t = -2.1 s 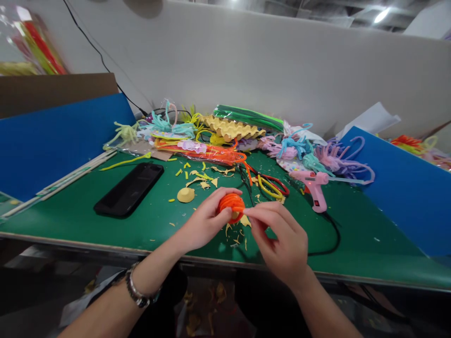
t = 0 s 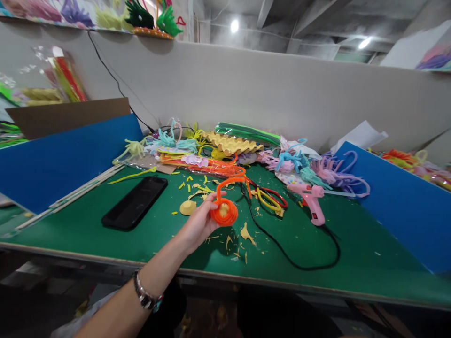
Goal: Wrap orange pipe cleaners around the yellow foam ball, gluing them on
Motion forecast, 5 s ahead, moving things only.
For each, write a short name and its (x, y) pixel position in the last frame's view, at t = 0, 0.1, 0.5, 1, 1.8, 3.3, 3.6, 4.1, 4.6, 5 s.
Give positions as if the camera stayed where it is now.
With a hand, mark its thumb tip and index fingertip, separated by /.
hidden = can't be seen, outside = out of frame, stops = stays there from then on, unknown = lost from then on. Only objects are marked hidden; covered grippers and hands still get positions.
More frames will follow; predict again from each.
yellow foam ball wrapped in orange pipe cleaner: (224, 212) (223, 212) (222, 206) (219, 198) (225, 199) (226, 203) (226, 204) (224, 205) (222, 203) (221, 199)
scissors with yellow and red handles: (266, 197) (266, 197) (263, 196) (273, 198) (257, 221) (254, 223) (252, 224) (246, 224) (246, 222) (256, 212)
long orange pipe cleaner: (237, 179) (236, 182) (239, 176) (243, 177) (251, 185) (255, 186) (257, 187) (255, 185) (255, 187) hidden
left hand: (219, 206)/(225, 193) (219, 206)/(223, 192) (219, 204)/(217, 191) (217, 190)/(218, 189) (223, 192)/(226, 189) (228, 194)/(231, 196) (229, 195)/(232, 196) (226, 199)/(231, 195) (234, 208)/(224, 190) (230, 201)/(225, 191)

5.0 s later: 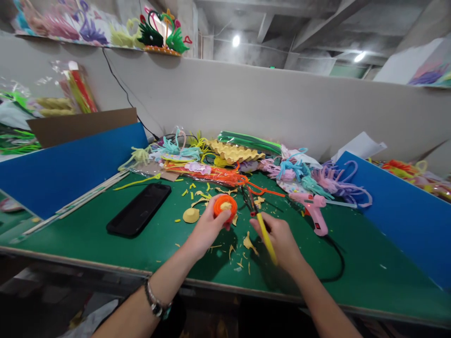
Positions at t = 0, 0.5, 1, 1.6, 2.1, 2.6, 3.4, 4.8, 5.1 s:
yellow foam ball wrapped in orange pipe cleaner: (225, 207) (235, 218) (238, 226) (237, 223) (238, 220) (240, 222) (243, 224) (237, 220) (238, 222)
scissors with yellow and red handles: (259, 222) (277, 222) stops
left hand: (233, 209)/(229, 199) (238, 226)/(232, 198) (240, 242)/(239, 204) (241, 235)/(236, 198) (240, 235)/(235, 193) (239, 231)/(242, 201) (238, 226)/(244, 203) (249, 231)/(244, 214) (248, 233)/(244, 215)
right hand: (248, 216)/(258, 234) (253, 219)/(246, 204) (242, 232)/(232, 210) (243, 230)/(242, 198) (244, 229)/(242, 206) (242, 233)/(241, 207) (243, 236)/(241, 204) (239, 231)/(239, 208) (243, 232)/(240, 212)

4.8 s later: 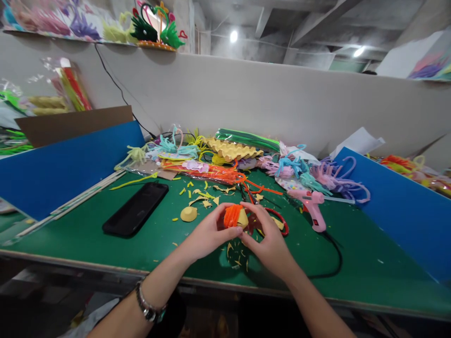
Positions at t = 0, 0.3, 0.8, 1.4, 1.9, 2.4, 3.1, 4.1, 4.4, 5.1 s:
yellow foam ball wrapped in orange pipe cleaner: (235, 218) (235, 220) (234, 219) (229, 221) (225, 221) (226, 222) stops
left hand: (246, 229)/(241, 212) (245, 230)/(241, 212) (245, 229)/(242, 212) (235, 214)/(233, 213) (231, 229)/(224, 208) (233, 226)/(227, 208) (236, 228)/(232, 210) stops
right hand: (236, 229)/(236, 206) (240, 229)/(238, 210) (246, 230)/(233, 220) (259, 213)/(254, 215) (258, 192)/(254, 194) (239, 183)/(243, 179) (245, 181)/(246, 175) (246, 190)/(245, 184) (254, 168)/(255, 163) (243, 185)/(245, 182)

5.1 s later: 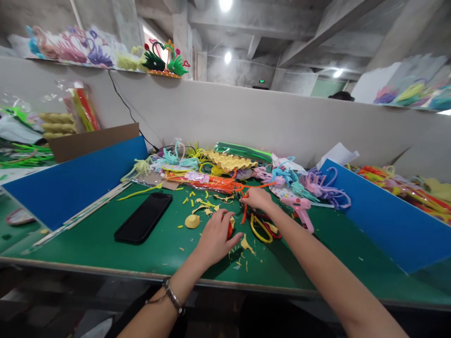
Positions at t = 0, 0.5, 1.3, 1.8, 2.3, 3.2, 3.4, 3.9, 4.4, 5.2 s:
long orange pipe cleaner: (246, 207) (237, 211) (204, 226) (180, 214) (173, 221) (195, 266) (197, 265) (208, 256) (206, 261) (204, 274)
left hand: (238, 232)/(235, 216) (238, 234)/(234, 216) (241, 217)/(241, 224) (213, 198)/(219, 208) (218, 205)/(222, 212) (237, 233)/(233, 242) (234, 244)/(230, 251) (241, 236)/(235, 250) (245, 233)/(237, 243) (243, 231)/(236, 242)
right hand: (241, 194)/(243, 191) (243, 195)/(245, 191) (236, 223)/(225, 228) (247, 220)/(241, 209) (237, 225)/(227, 225) (244, 230)/(232, 230) (249, 235)/(239, 242) (251, 236)/(236, 230) (248, 232)/(240, 234) (248, 230)/(239, 224)

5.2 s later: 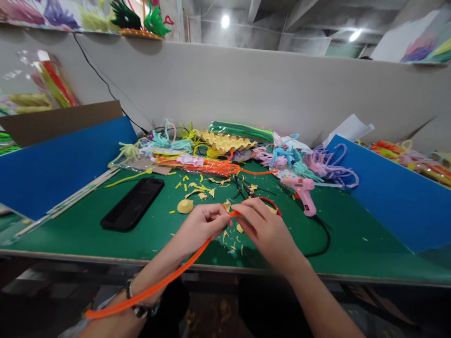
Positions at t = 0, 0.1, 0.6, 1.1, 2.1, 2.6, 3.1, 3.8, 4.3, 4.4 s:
long orange pipe cleaner: (173, 277) (173, 274) (172, 278) (163, 263) (174, 278) (170, 279) (157, 275) (178, 286) (173, 285) (173, 285)
left hand: (235, 216)/(228, 228) (237, 217)/(228, 229) (236, 225)/(228, 234) (231, 230)/(224, 241) (237, 223)/(226, 235) (228, 223)/(223, 236) (234, 225)/(220, 237) (231, 221)/(226, 237) (239, 218)/(229, 234) (235, 220)/(227, 235)
right hand: (241, 215)/(232, 209) (243, 215)/(233, 209) (242, 220)/(232, 231) (240, 231)/(226, 236) (243, 219)/(237, 216) (244, 219)/(241, 232) (244, 230)/(233, 230) (243, 214)/(248, 238) (246, 218)/(239, 211) (245, 218)/(240, 212)

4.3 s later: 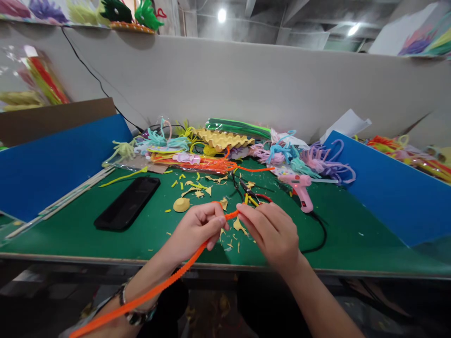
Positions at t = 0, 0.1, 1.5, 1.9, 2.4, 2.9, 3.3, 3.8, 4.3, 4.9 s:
long orange pipe cleaner: (166, 284) (166, 285) (173, 290) (166, 282) (165, 283) (163, 284) (147, 271) (165, 288) (168, 284) (167, 289)
left hand: (233, 216)/(224, 232) (230, 217)/(222, 233) (221, 225)/(219, 243) (227, 218)/(218, 232) (220, 215)/(213, 232) (219, 217)/(213, 232) (224, 215)/(215, 232) (223, 216)/(224, 228) (229, 220)/(225, 234) (225, 220)/(220, 237)
right hand: (241, 215)/(234, 208) (240, 215)/(235, 209) (239, 211)/(235, 236) (239, 218)/(237, 215) (241, 212)/(236, 216) (234, 211)/(234, 221) (236, 220)/(229, 220) (240, 210)/(249, 234) (244, 215)/(240, 211) (245, 207)/(244, 222)

